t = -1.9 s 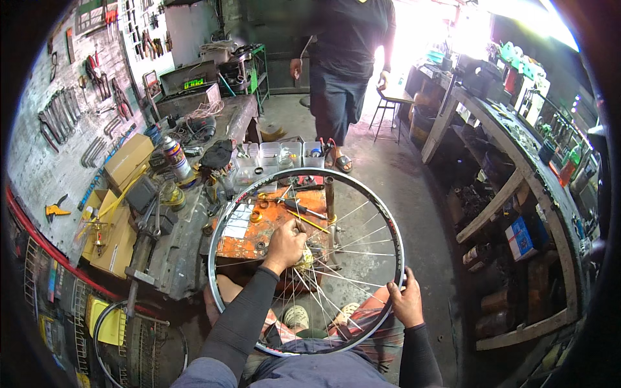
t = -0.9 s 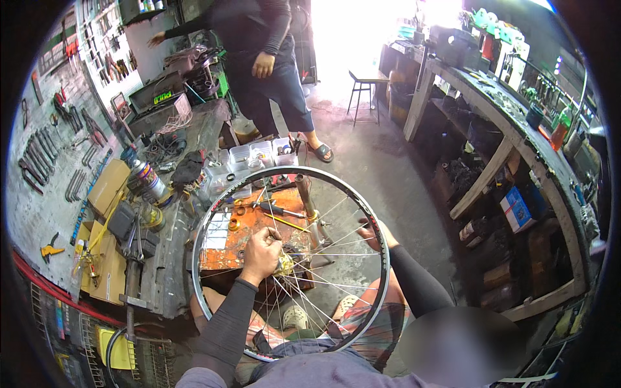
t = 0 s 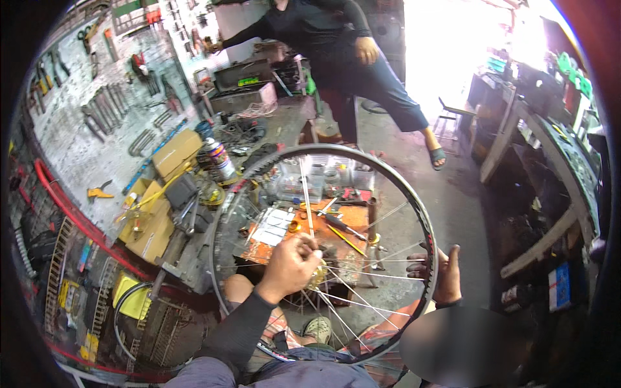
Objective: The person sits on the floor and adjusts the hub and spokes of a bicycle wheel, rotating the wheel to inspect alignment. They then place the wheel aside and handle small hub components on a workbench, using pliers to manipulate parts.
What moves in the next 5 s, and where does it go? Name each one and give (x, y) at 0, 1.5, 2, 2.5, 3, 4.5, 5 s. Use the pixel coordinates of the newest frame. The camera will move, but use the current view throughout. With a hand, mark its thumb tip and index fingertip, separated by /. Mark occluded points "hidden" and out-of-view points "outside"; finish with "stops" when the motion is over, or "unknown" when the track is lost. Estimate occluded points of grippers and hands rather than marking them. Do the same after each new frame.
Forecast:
spoked bicycle wheel with gold hub: (320, 262) outside outside outside hidden hidden hidden
gold metal hub ring: (294, 227) (294, 227) (294, 227) (294, 227) (294, 227) (319, 218) (328, 227)
left hand: (319, 252)/(315, 249) (317, 235)/(317, 210) (318, 248)/(321, 227) (304, 291)/(303, 269) (275, 295)/(265, 273) (283, 204)/(280, 198) (334, 240)/(335, 219)

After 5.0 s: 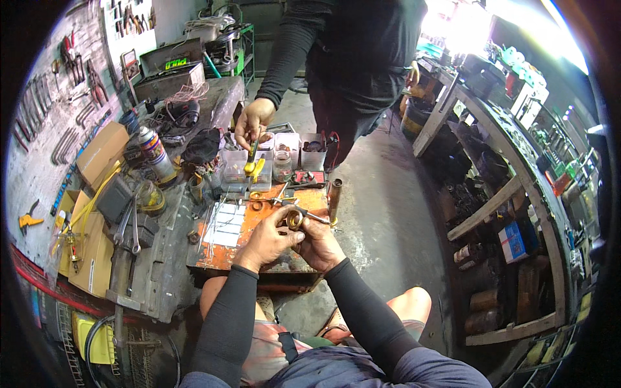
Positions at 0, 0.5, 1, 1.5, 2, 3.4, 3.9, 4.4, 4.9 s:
gold metal hub ring: (292, 219) (282, 217) (245, 211) (236, 225) (230, 212) (252, 217) (244, 212) (241, 213) (247, 220)
yellow and black handled pliers: (253, 167) (253, 167) (253, 167) (253, 167) (263, 172) (288, 255) stops
left hand: (298, 232)/(292, 208) (289, 227)/(281, 209) (256, 216)/(245, 202) (247, 234)/(234, 217) (244, 216)/(231, 201) (263, 221)/(254, 209) (256, 218)/(244, 204) (253, 220)/(242, 204) (257, 229)/(248, 210)
right hand: (305, 216)/(293, 214) (328, 205)/(344, 188) (332, 209)/(335, 203) (299, 228)/(304, 214) (268, 175)/(266, 178) (307, 263)/(303, 242) (286, 224)/(287, 221) stops

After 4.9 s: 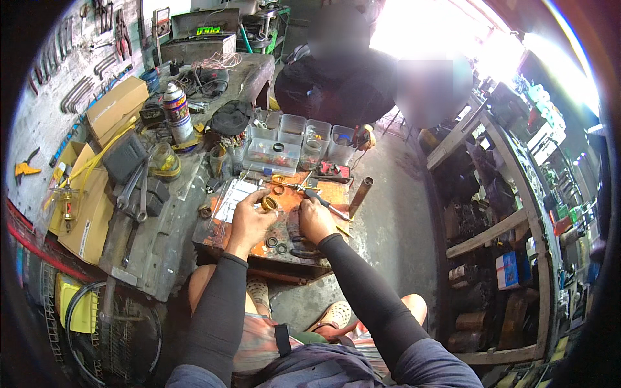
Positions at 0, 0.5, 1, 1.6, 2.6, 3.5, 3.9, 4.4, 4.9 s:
gold metal hub ring: (269, 204) (295, 221) (290, 220) (283, 217) (282, 210) (283, 211) (284, 210) (277, 205) (280, 203)
yellow and black handled pliers: (308, 249) (308, 249) (308, 249) (308, 249) (308, 249) (308, 249) (308, 249) (308, 249) (329, 236)
left hand: (275, 214)/(268, 193) (296, 234)/(300, 210) (292, 236)/(294, 210) (286, 232)/(285, 206) (279, 220)/(282, 200) (281, 219)/(284, 201) (283, 220)/(286, 200) (276, 212)/(279, 196) (278, 211)/(281, 194)
right hand: (299, 210)/(302, 210) (302, 229)/(302, 225) (304, 238)/(295, 224) (311, 221)/(309, 214) (298, 213)/(298, 208) (300, 227)/(289, 214) (303, 220)/(302, 214) (319, 225)/(320, 219) (333, 252)/(338, 232)

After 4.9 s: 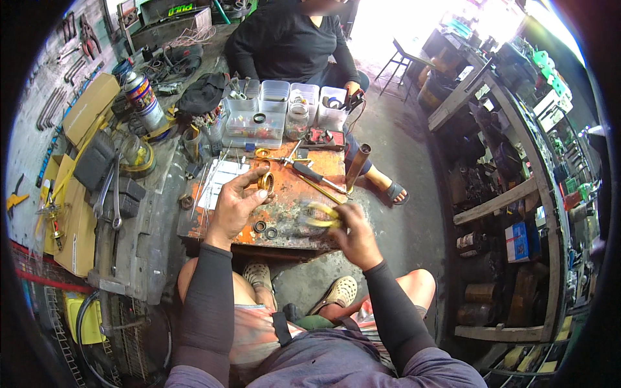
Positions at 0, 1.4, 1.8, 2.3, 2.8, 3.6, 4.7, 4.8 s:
yellow and black handled pliers: (324, 216) (250, 238) (256, 228) stops
left hand: (264, 191)/(267, 171) (249, 188)/(254, 169) (250, 183)/(254, 167) (252, 187)/(260, 171) (261, 190)/(267, 174) (271, 197)/(278, 183) (270, 193)/(276, 178) (270, 192)/(275, 176)
right hand: (332, 231)/(336, 208) (261, 252)/(265, 228) (286, 201)/(288, 189) (291, 188)/(289, 187) (294, 185)/(297, 183) (283, 206)/(280, 196) (295, 209)/(286, 192) (293, 211)/(282, 193)

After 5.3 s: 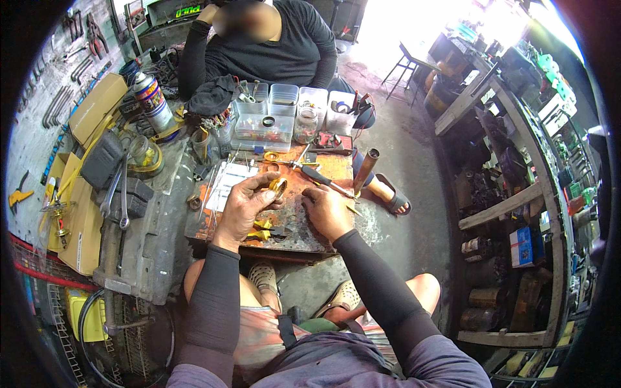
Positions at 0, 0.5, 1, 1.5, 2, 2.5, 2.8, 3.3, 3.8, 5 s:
right hand: (304, 200)/(305, 195) (298, 194)/(301, 191) (290, 202)/(290, 192) (298, 208)/(289, 196) (295, 194)/(296, 191) (297, 194)/(300, 195) (296, 194)/(299, 192) (301, 192)/(302, 188) (294, 199)/(290, 190) (302, 196)/(305, 196)

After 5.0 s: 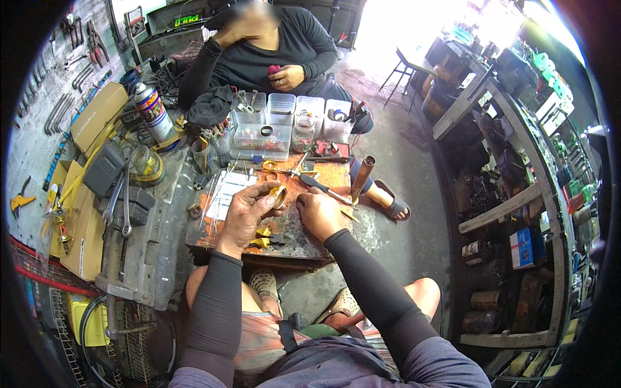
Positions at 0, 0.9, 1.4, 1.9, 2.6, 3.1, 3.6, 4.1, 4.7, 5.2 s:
right hand: (301, 204)/(303, 204) (293, 215)/(285, 203) (300, 218)/(287, 200) (304, 221)/(298, 205) (302, 225)/(288, 203) (306, 218)/(305, 211) (296, 205)/(296, 205) (295, 202)/(299, 199) (289, 213)/(289, 206) (291, 213)/(288, 204)

